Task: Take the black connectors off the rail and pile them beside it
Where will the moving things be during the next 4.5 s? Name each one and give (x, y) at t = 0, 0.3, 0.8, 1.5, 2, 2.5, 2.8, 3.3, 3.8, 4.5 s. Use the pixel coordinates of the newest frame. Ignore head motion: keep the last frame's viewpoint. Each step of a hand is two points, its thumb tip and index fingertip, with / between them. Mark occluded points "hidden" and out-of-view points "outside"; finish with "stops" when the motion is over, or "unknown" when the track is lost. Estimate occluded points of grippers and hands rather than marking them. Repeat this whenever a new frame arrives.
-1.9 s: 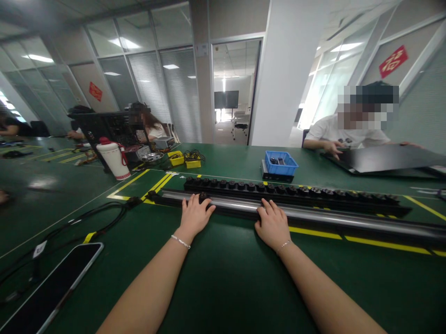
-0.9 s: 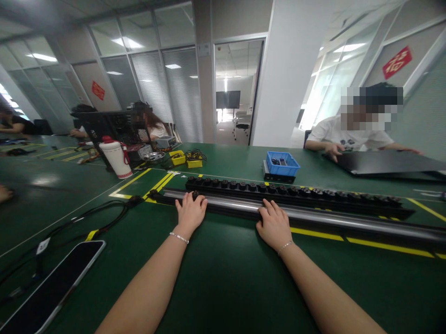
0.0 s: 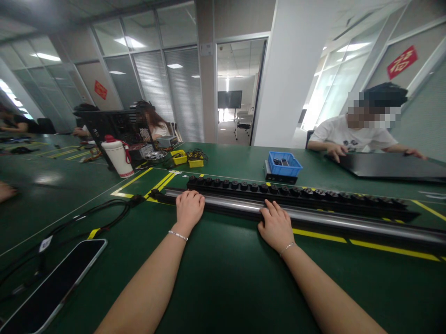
small black connector: (190, 192) (185, 194) (181, 196) (177, 194) (174, 194) (171, 193) (167, 193) (161, 193) (159, 192) (155, 191)
left hand: (203, 197)/(203, 199) (203, 198)/(202, 200) (205, 199)/(200, 202) (206, 198)/(197, 200) (204, 198)/(197, 200) (198, 196)/(193, 196) (193, 194)/(188, 196) (186, 192)/(183, 194) (179, 192)/(179, 192) (173, 190)/(172, 193)

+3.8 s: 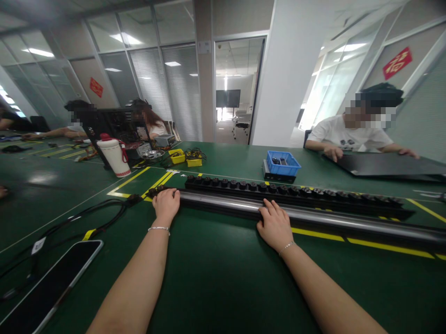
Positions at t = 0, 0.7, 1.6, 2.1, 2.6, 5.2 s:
small black connector: (157, 191) (152, 191) (150, 190) (149, 189) (146, 190) hidden
left hand: (177, 191)/(177, 191) (171, 189)/(170, 192) (167, 186)/(168, 191) (165, 186)/(165, 189) (154, 186)/(158, 191) (217, 199)/(221, 193)

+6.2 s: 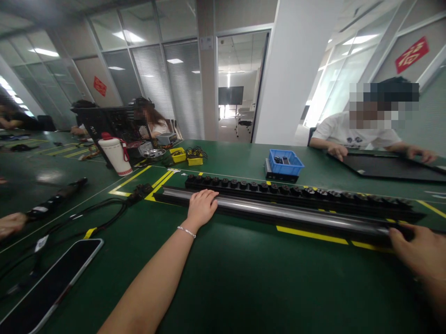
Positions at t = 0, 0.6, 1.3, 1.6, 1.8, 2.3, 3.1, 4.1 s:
small black connector: hidden (376, 226) (343, 221) (338, 220) (324, 217) (315, 216) (302, 215) (292, 215)

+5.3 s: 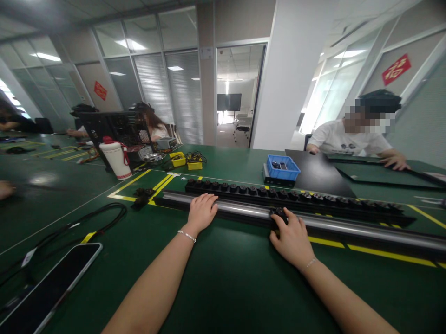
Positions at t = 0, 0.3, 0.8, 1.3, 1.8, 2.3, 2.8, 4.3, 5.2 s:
small black connector: (277, 214) (276, 215) (271, 213) (266, 213) (262, 212) (257, 210) (253, 209) (242, 206) (237, 204)
right hand: (275, 229)/(274, 216) (273, 229)/(272, 216) (268, 229)/(266, 215) (263, 229)/(261, 213) (259, 225)/(257, 212) (256, 228)/(251, 211) (256, 231)/(247, 213) (249, 231)/(240, 216) (251, 226)/(244, 224)

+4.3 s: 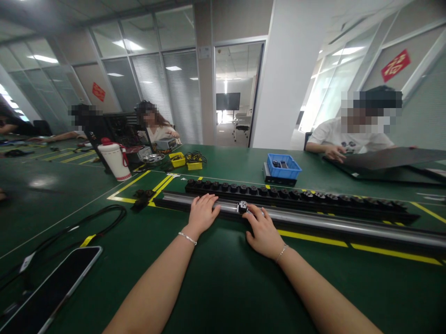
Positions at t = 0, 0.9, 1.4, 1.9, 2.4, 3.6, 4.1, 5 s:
small black connector: (243, 207) (239, 205) (232, 204) (228, 203) (221, 202) (210, 201) (202, 200) (199, 199)
left hand: (218, 205)/(218, 197) (244, 225)/(244, 208) (241, 223)/(238, 207) (241, 224)/(233, 205) (236, 225)/(226, 204) (226, 222)/(214, 202) (219, 217)/(206, 202) (214, 213)/(204, 200)
right hand: (251, 232)/(242, 217) (253, 227)/(246, 224) (254, 227)/(250, 228) stops

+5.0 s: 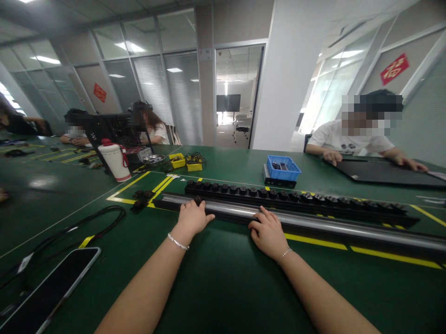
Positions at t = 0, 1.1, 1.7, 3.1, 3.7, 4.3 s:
small black connector: (198, 200) (183, 198) (168, 197) (160, 195) (160, 194) (157, 193)
left hand: (213, 214)/(203, 202) (195, 201)/(192, 202) (179, 197)/(177, 198) (170, 194)/(168, 196) (167, 194)/(168, 197) (161, 192)/(168, 195)

